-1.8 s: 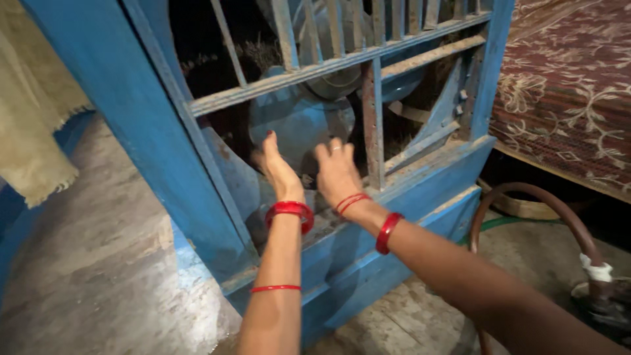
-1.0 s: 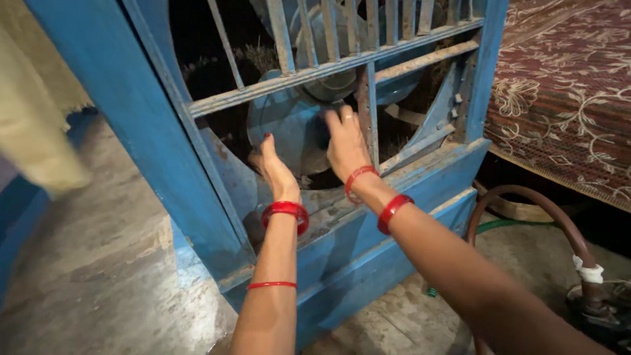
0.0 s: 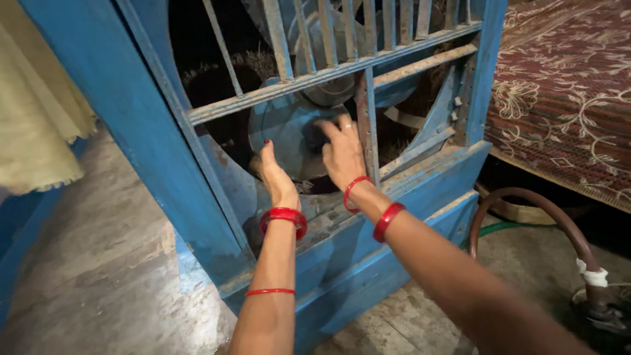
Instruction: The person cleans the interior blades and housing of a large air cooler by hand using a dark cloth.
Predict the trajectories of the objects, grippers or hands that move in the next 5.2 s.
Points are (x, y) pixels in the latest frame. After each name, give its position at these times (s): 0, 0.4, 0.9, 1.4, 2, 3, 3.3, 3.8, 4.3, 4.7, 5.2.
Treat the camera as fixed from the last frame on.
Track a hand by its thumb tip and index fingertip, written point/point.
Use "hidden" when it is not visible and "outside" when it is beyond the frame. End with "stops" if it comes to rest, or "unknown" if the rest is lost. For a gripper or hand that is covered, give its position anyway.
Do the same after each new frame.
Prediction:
dark cloth: (315, 138) (290, 164) (286, 164) (308, 159) (311, 127) (288, 114) (296, 171) (295, 177) (305, 181) (302, 166) (309, 169)
right hand: (333, 148)/(319, 127) (306, 177)/(288, 163) (302, 184)/(291, 175) (328, 165)/(315, 159) (330, 136)/(317, 112) (304, 127)/(290, 104) (314, 175)/(290, 161) (309, 182)/(295, 169) (319, 184)/(305, 171) (319, 174)/(305, 158) (326, 173)/(317, 159)

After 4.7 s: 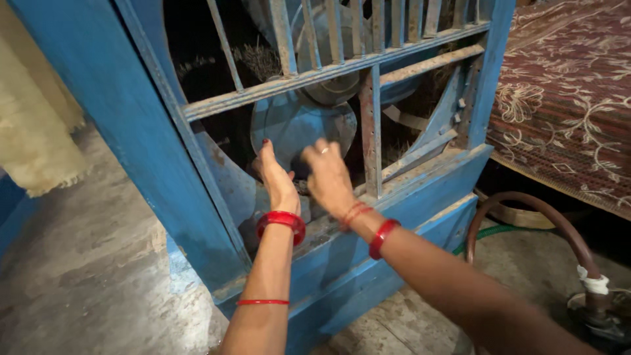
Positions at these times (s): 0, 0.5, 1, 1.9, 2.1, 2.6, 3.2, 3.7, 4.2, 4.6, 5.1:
dark cloth: (303, 166) (309, 169) (296, 143) (303, 126) (301, 141) (324, 142) (314, 111) (321, 121) (313, 104) (330, 128) (293, 131)
blue metal cooler fan with blades: (330, 82) (331, 80) (325, 76) (333, 69) (332, 71) (332, 72) (334, 66) (332, 65) (337, 69) (333, 65) (335, 60)
left hand: (264, 144)/(265, 147) (266, 144)/(269, 145) (268, 145)/(263, 151) (271, 143)/(248, 141) (270, 143)/(249, 143) (272, 143)/(254, 142) (270, 144)/(272, 136) (266, 147)/(255, 141) (269, 148)/(260, 138) (270, 150)/(263, 147) (273, 148)/(298, 159)
right hand: (319, 174)/(306, 157) (327, 173)/(318, 158) (314, 159)/(297, 145) (319, 133)/(310, 111) (317, 144)/(308, 122) (334, 152)/(332, 131) (331, 113)/(314, 85) (328, 137)/(327, 104) (327, 110)/(316, 80) (333, 136)/(344, 115) (288, 148)/(289, 110)

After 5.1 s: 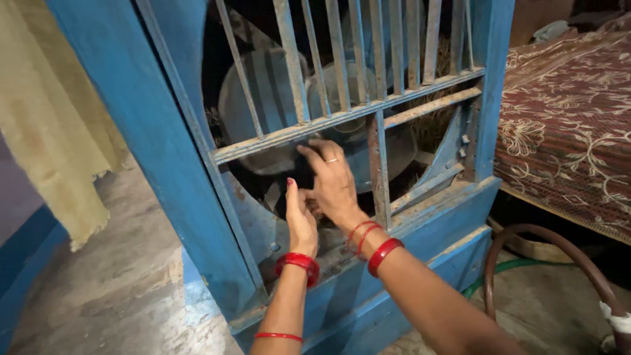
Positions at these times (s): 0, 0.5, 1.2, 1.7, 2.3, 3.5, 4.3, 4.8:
dark cloth: (307, 170) (330, 162) (317, 163) (325, 174) (322, 170) (352, 97) (269, 134) (330, 129)
left hand: (288, 184)/(312, 194) (292, 187)/(309, 189) (287, 183)/(270, 174) (280, 185)/(253, 188) (283, 181)/(264, 184) (261, 145)/(262, 139) (243, 143)/(263, 143) (253, 145)/(260, 138)
right hand: (302, 185)/(303, 151) (345, 173)/(330, 148) (334, 169)/(308, 144) (341, 171)/(328, 162) (330, 183)/(322, 160) (361, 116)/(357, 79) (277, 138)/(265, 121) (343, 137)/(328, 111)

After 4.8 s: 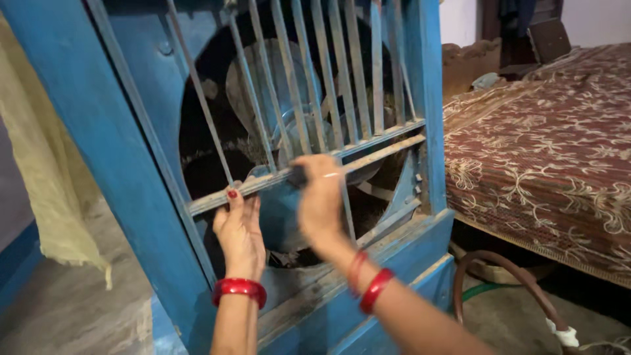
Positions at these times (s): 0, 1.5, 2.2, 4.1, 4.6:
dark cloth: (298, 177) (262, 114) (271, 99) hidden (262, 75)
left hand: (231, 193)/(237, 186) (231, 195)/(242, 200) (248, 184)/(198, 152) stops
right hand: (309, 183)/(295, 162) (272, 139)/(249, 110) (293, 102)/(270, 92) unknown

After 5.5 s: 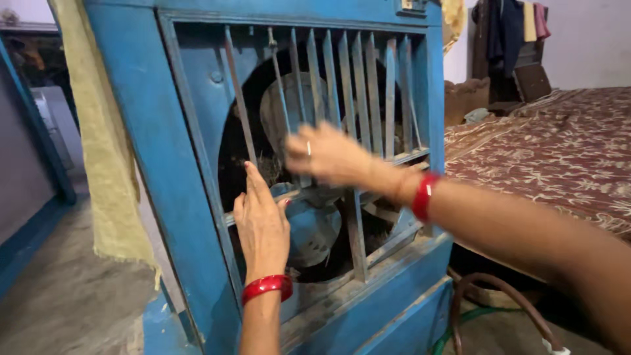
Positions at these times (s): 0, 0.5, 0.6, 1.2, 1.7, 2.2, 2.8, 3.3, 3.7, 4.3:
dark cloth: (293, 158) (300, 169) (300, 157) (297, 180) (245, 149) (259, 182) (262, 165) (253, 54) (262, 165) (273, 161)
left hand: (283, 198)/(244, 162) (285, 197)/(244, 159) (285, 197)/(244, 160) (281, 200)/(239, 165) (259, 207)/(214, 167) (254, 207)/(220, 167) (254, 208)/(221, 165) (251, 210)/(229, 165) (248, 209)/(231, 165) (243, 209)/(232, 173)
right hand: (308, 161)/(287, 156) (305, 188)/(292, 179) (308, 177)/(291, 169) (306, 185)/(287, 175) (261, 156)/(249, 153) (276, 178)/(258, 170) (271, 175)/(256, 169) (246, 68)/(250, 60) (264, 168)/(266, 151) (268, 174)/(272, 161)

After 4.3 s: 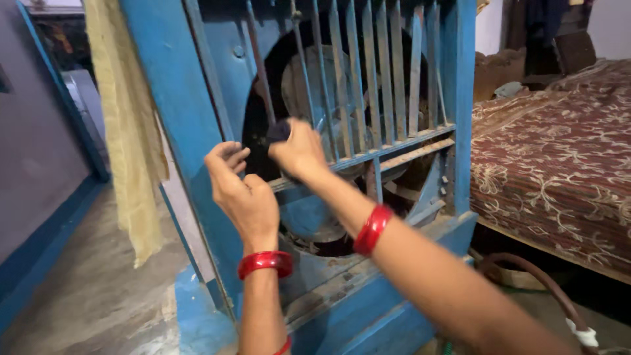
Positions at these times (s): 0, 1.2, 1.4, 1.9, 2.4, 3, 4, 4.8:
dark cloth: (278, 133) (316, 163) (322, 167) (326, 179) (343, 178) (335, 180) (308, 171) (314, 167)
left hand: (245, 181)/(232, 145) (251, 170)/(253, 161) (293, 170)/(284, 160) (308, 174)/(300, 172) (290, 183)/(292, 171) (323, 177)/(309, 172) (278, 184)/(277, 178) (275, 183)/(278, 177)
right hand: (273, 146)/(278, 134) (314, 151)/(320, 138) (328, 148)/(325, 136) (331, 160)/(320, 152) (339, 150)/(343, 140) (335, 145)/(331, 134) (318, 182)/(304, 157) (323, 172)/(312, 153)

